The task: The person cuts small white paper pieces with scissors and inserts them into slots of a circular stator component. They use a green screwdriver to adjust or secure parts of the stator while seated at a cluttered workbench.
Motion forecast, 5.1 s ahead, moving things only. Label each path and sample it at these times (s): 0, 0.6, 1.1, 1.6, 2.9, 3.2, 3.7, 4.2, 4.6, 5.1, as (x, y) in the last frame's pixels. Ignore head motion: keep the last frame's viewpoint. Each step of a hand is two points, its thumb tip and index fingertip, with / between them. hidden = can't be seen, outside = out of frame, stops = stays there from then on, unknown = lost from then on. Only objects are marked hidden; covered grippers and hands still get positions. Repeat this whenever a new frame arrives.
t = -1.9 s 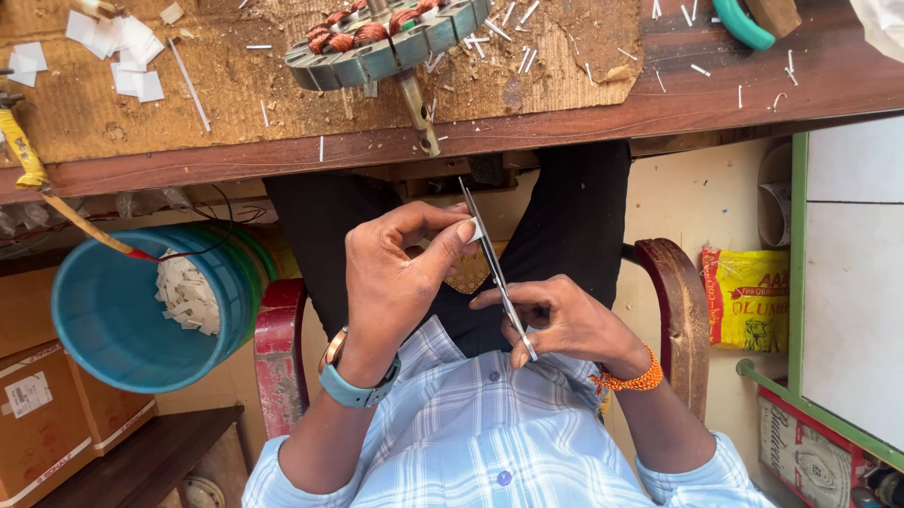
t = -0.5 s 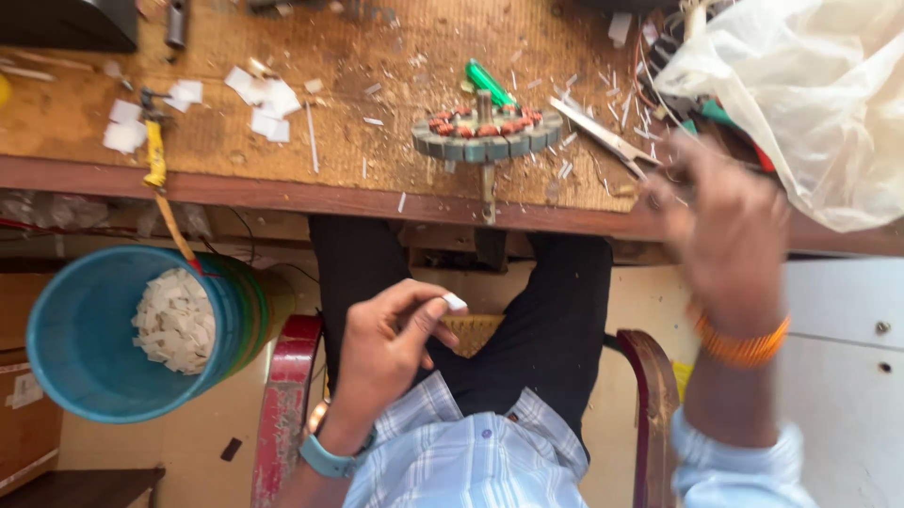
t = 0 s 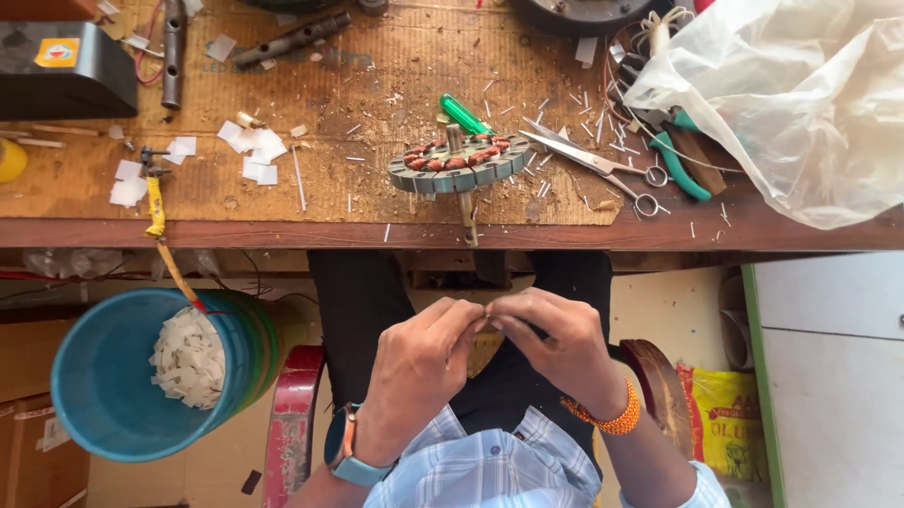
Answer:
small white paper piece: (486, 317) (499, 328) (467, 294) (451, 283) hidden hidden (456, 307) (448, 294) (446, 294) (458, 337)
left hand: (476, 324)/(477, 315) (492, 324)/(493, 326) (460, 295)/(457, 287) (447, 288)/(443, 273) (483, 285)/(481, 277) (450, 291)/(447, 283) (447, 312)/(451, 308) (442, 299)/(439, 287) (444, 298)/(439, 286) (457, 352)/(459, 326)
right hand: (498, 320)/(498, 307) (507, 336)/(515, 321) (475, 291)/(479, 278) (458, 290)/(459, 275) (488, 279)/(492, 267) (463, 288)/(466, 279) (457, 326)/(464, 308) (458, 294)/(456, 284) (452, 292)/(455, 282) (467, 328)/(468, 327)

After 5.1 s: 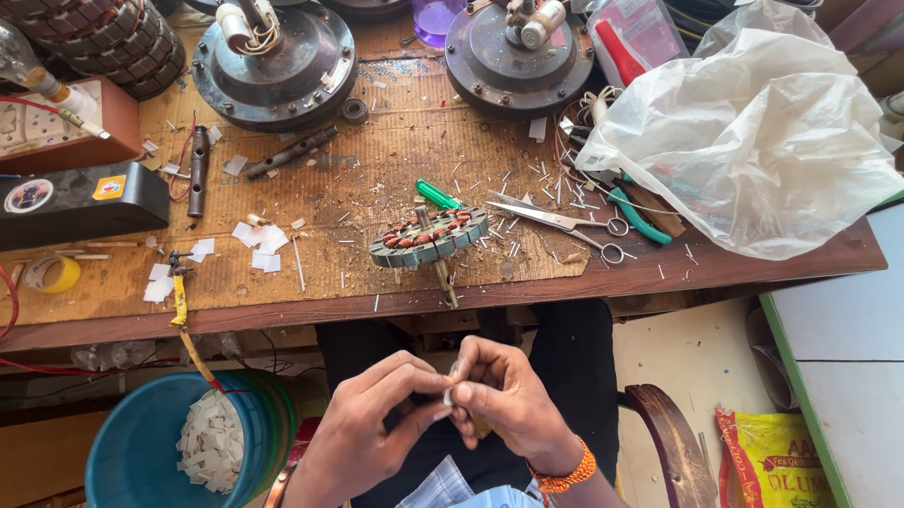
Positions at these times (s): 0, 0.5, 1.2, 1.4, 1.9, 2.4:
small white paper piece: (449, 395) (438, 386) (600, 207) (603, 215) (630, 222) (628, 230)
left hand: (447, 410)/(446, 384) (440, 400)/(427, 397) (198, 287)/(195, 280) (272, 303)/(261, 291) (332, 281)/(329, 276) (338, 279)/(332, 276)
right hand: (458, 386)/(462, 385) (449, 381)/(445, 386) (607, 207)/(613, 206) (612, 215)/(618, 214) (637, 221)/(646, 222) (635, 226)/(643, 232)

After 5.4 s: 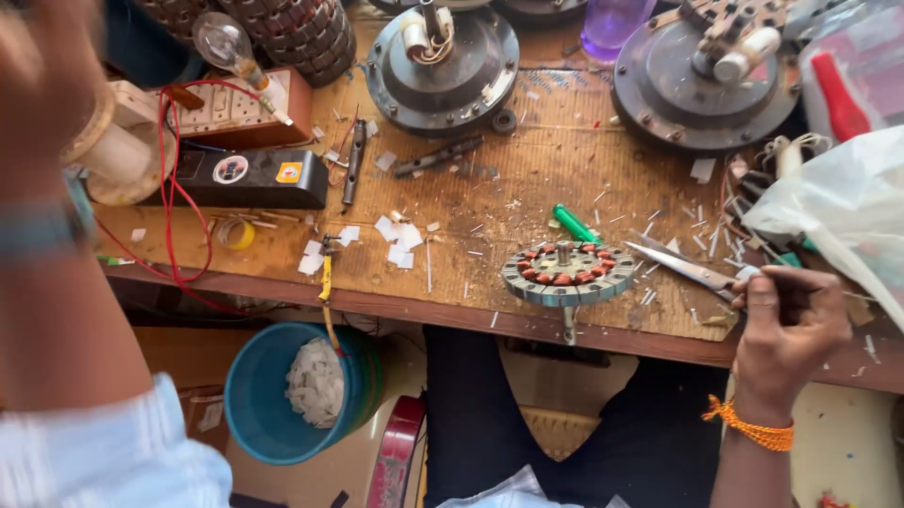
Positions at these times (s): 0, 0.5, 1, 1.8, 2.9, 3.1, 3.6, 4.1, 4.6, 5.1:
small white paper piece: (749, 272) (771, 303) (748, 276) (634, 316) (579, 295) (576, 312) (598, 272) (597, 275) (589, 293) (591, 288)
right hand: (757, 278)/(767, 285) (771, 274)/(778, 274) (758, 283)/(768, 280) (650, 314)/(655, 313) (585, 292)/(595, 290) (577, 305)/(590, 305) (605, 277)/(626, 276) (606, 281)/(612, 270) (609, 299)/(607, 291) (617, 298)/(602, 288)

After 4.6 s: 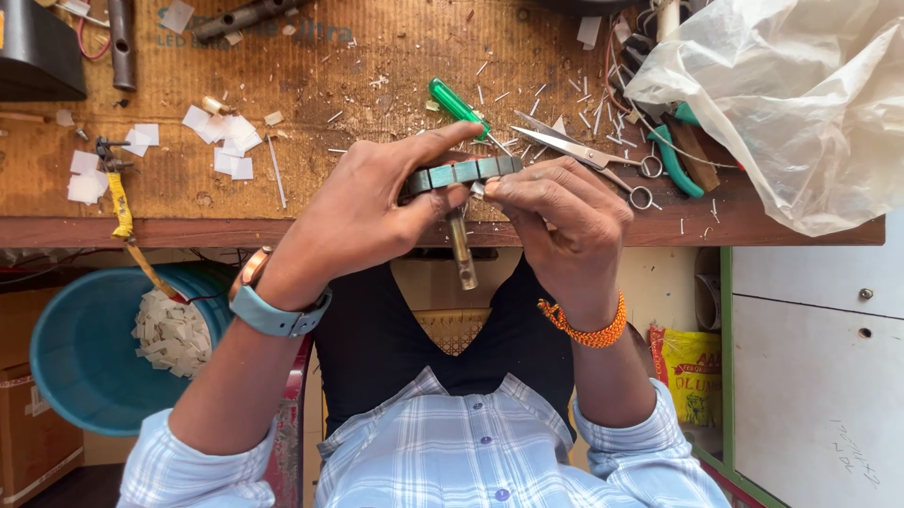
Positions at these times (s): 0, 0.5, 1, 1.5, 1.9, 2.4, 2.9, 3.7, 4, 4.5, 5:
circular stator with copper coils and shaft: (459, 174) (467, 169) (478, 160) (478, 149) (482, 168) (481, 150) (441, 167) (441, 171) (437, 176) (468, 174) (479, 166)
left hand: (450, 194)/(479, 131) (466, 189)/(474, 153) (474, 183)/(472, 152) (468, 189)/(472, 159) (473, 205)/(493, 156) (451, 187)/(481, 130) (444, 211)/(423, 147) (462, 190)/(436, 154) (458, 194)/(435, 163) (468, 200)/(445, 157) (477, 199)/(454, 150)
right hand: (499, 192)/(498, 183) (508, 190)/(492, 180) (507, 200)/(490, 176) (495, 194)/(486, 183) (487, 190)/(500, 178) (484, 169)/(485, 129) (450, 201)/(469, 148) (460, 189)/(479, 141) (462, 189)/(479, 149) (473, 190)/(496, 151) (481, 184)/(498, 147)

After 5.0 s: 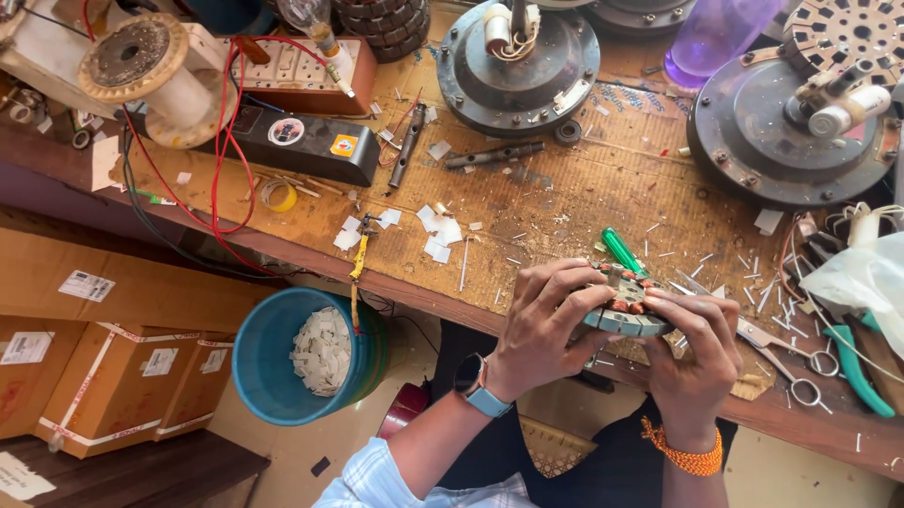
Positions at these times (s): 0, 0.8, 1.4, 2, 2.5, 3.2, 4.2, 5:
circular stator with copper coils and shaft: (621, 299) (596, 307) (596, 307) (589, 301) (584, 297) (614, 296) (597, 292) (602, 294)
green screwdriver: (624, 254) (624, 254) (624, 254) (624, 254) (624, 254) (710, 249) (713, 386) (672, 407)
left hand: (618, 334)/(610, 287) (585, 336)/(592, 298) (604, 339)/(591, 307) (594, 326)/(583, 297) (562, 334)/(579, 281) (592, 324)/(610, 294) (596, 319)/(603, 282) (585, 314)/(608, 288)
right hand: (626, 321)/(652, 295) (607, 338)/(636, 300) (624, 329)/(632, 308) (614, 321)/(625, 301) (845, 411)/(842, 403) (694, 263)/(709, 211) (658, 368)/(696, 358) (621, 361)/(633, 352)

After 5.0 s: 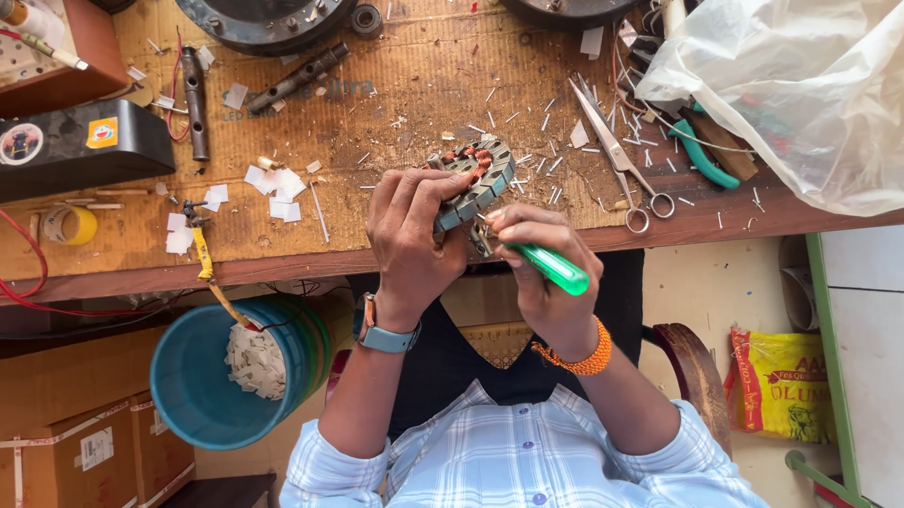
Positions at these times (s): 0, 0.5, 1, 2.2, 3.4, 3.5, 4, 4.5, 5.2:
circular stator with copper coils and shaft: (466, 183) (463, 187) (471, 183) (478, 188) (497, 181) (502, 181) (495, 190) (500, 183) (492, 171)
green screwdriver: (544, 262) (553, 223) (578, 214) (543, 205) (610, 142) (615, 142) (616, 148) (666, 210) (613, 162)
left hand: (461, 210)/(466, 175) (467, 208)/(461, 183) (480, 218)/(474, 173) (467, 223)/(485, 175) (528, 208)/(477, 107) (532, 209)/(485, 108) (505, 217)/(502, 164) (496, 226)/(511, 178) (498, 191)/(496, 109)
right hand: (502, 240)/(509, 226) (532, 224)/(523, 206) (542, 221)/(556, 194) (523, 204)/(536, 173) (619, 145)/(617, 123) (628, 149)/(623, 129) (634, 163)/(622, 147) (695, 223)/(672, 209) (598, 171)/(612, 140)

